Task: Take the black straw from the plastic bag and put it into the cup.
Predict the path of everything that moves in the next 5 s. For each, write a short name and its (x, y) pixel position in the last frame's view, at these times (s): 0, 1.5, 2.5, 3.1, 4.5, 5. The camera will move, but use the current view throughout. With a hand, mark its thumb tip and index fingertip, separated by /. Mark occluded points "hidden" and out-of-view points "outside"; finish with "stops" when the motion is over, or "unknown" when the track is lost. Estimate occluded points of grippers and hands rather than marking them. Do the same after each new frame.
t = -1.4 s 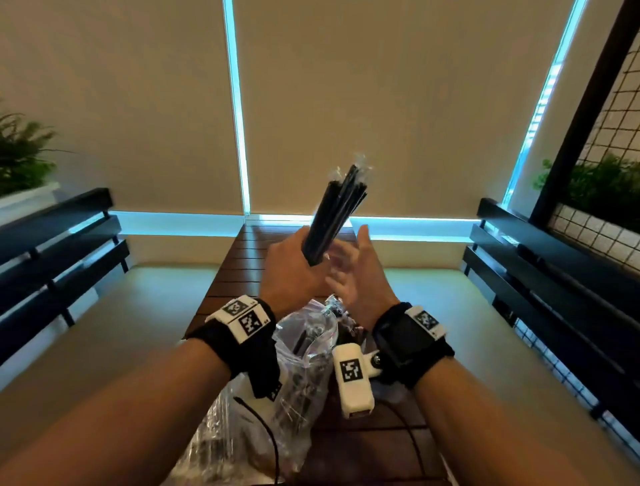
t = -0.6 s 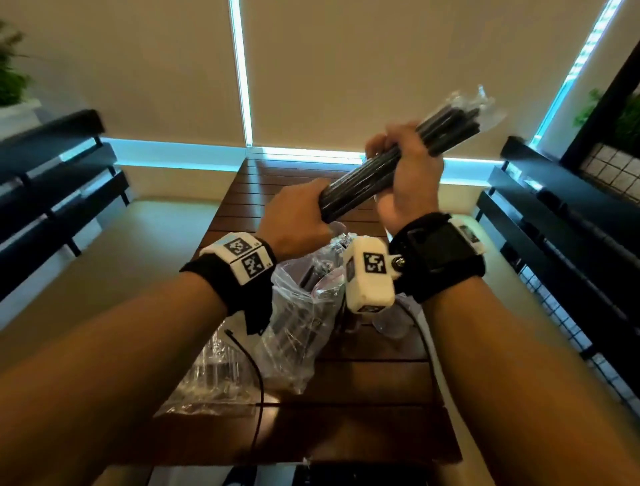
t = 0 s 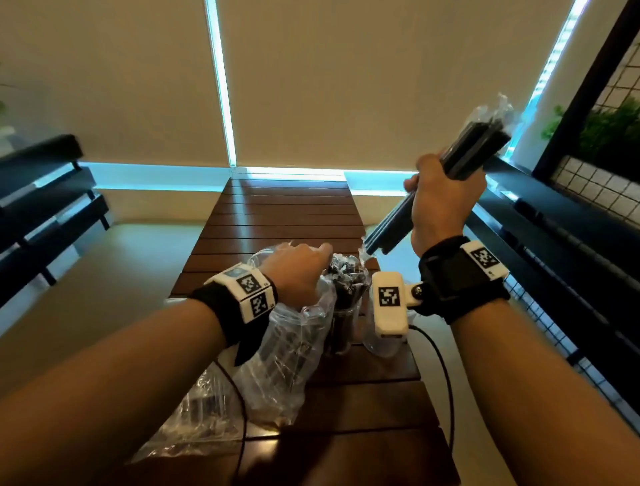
bundle of wrapped black straws: (438, 185) (384, 226) (420, 206) (389, 241) (348, 230) hidden
left hand: (324, 285)/(326, 263) (331, 290)/(323, 284) (363, 302)/(357, 250) (331, 273)/(332, 254) (341, 298)/(328, 261) (343, 301)/(328, 263)
right hand: (417, 160)/(431, 157) (377, 200)/(385, 198) (409, 183)/(421, 181) (382, 216)/(389, 215) (331, 207)/(345, 189) (332, 242)/(323, 239)

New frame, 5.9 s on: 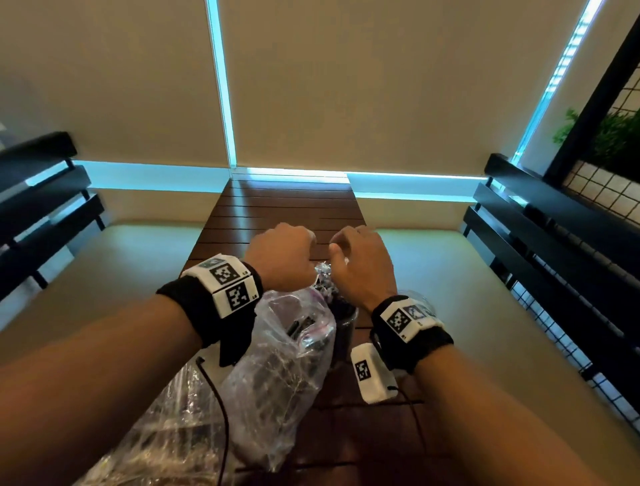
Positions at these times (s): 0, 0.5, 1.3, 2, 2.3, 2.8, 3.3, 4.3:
bundle of wrapped black straws: hidden hidden hidden hidden (265, 286) (268, 257) (285, 234) (363, 217)
crumpled clear plastic bag: (280, 371) (265, 371) (257, 315) (226, 304) (245, 284) (223, 301) stops
left hand: (313, 263)/(313, 251) (275, 301)/(265, 309) (253, 244)/(264, 254) (236, 283)/(242, 278) (228, 281)/(243, 260) (265, 274)/(262, 264) (274, 270)/(274, 271) (312, 294)/(317, 236)
right hand: (330, 246)/(330, 246) (284, 303)/(276, 312) (302, 333)/(306, 326) (252, 313)/(256, 321) (276, 290)/(281, 300) (243, 276)/(255, 261) (240, 228)/(276, 224) (345, 186)/(351, 200)

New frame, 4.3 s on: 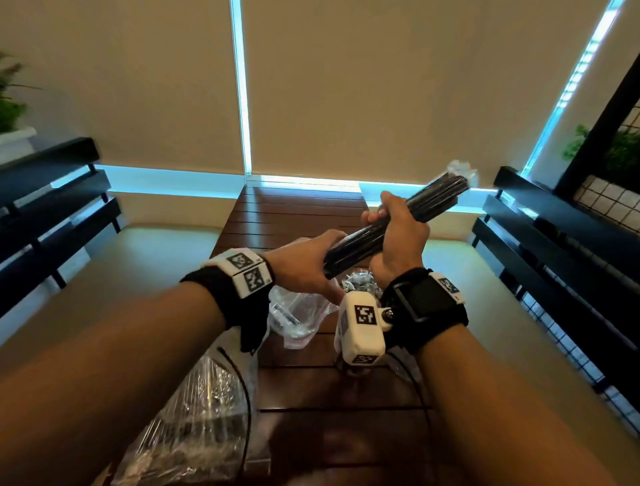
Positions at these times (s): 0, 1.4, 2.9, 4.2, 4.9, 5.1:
bundle of wrapped black straws: (395, 225) (350, 251) (336, 233) (306, 253) (312, 263) (333, 264)
left hand: (344, 298)/(347, 243) (397, 236)/(372, 217) (364, 217)/(352, 219) (316, 231)/(312, 235) (324, 239)/(322, 243) (345, 251)/(341, 256)
right hand: (378, 196)/(385, 209) (335, 240)/(337, 228) (341, 309)/(362, 280) (324, 313)/(352, 277) (334, 312)/(354, 266) (343, 316)/(352, 266)

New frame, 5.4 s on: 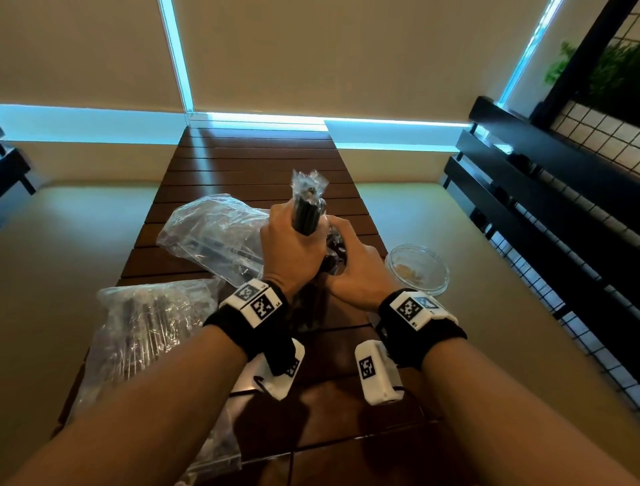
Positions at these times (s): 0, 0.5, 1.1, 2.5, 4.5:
crumpled clear plastic bag: (220, 238) (220, 238) (220, 238) (226, 213) (190, 160)
left hand: (328, 213)/(316, 220) (336, 167)/(319, 198) (296, 211)/(296, 192) (245, 253)/(246, 242) (130, 170)/(140, 171)
right hand: (312, 270)/(321, 216) (305, 268)/(320, 226) (309, 227)/(317, 215) (292, 220)/(292, 225) (251, 205)/(244, 208)

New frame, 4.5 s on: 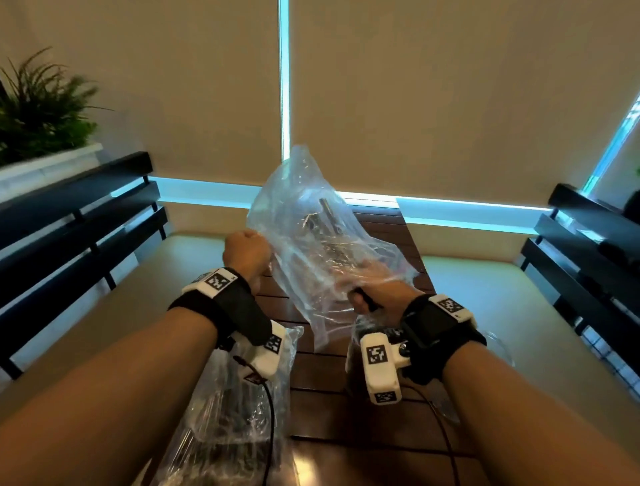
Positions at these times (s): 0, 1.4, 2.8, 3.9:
thin bundle of wrapped black straws: (345, 256) (388, 251) (373, 228) (348, 275)
crumpled clear plastic bag: (315, 251) (330, 345) (321, 320) (321, 320)
left hand: (263, 245)/(268, 245) (315, 331)/(318, 304) (413, 185)/(390, 220) (369, 238)/(355, 252)
right hand: (342, 279)/(338, 281) (371, 270)/(384, 282) (403, 294)/(388, 271) (372, 349)/(387, 305)

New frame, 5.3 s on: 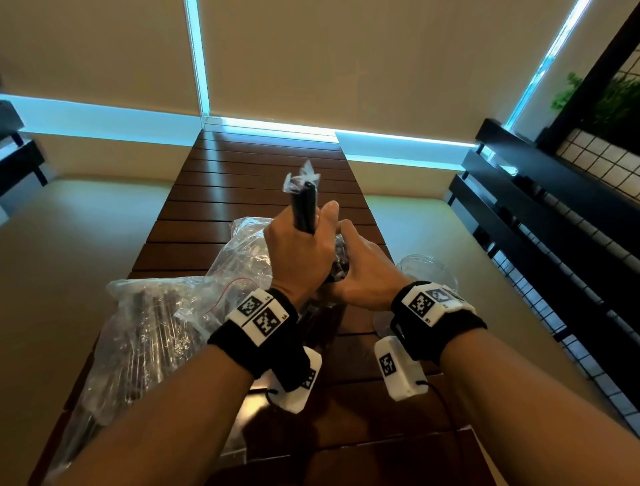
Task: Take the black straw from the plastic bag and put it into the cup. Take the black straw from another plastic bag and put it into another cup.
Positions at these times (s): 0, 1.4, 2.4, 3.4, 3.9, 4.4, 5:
flat clear plastic bag of straws: (150, 356) (150, 356) (150, 356) (141, 405) (114, 388) (51, 360) (158, 221)
left hand: (333, 201)/(325, 226) (350, 232)/(341, 222) (317, 219)/(321, 242) (160, 403)/(139, 387) (105, 413)/(72, 431) (24, 307)/(22, 323) (124, 235)/(133, 244)
right hand: (315, 285)/(327, 238) (313, 284)/(331, 243) (308, 273)/(322, 228) (203, 376)/(208, 370) outside/(144, 439) (89, 387)/(95, 392) (189, 286)/(200, 295)

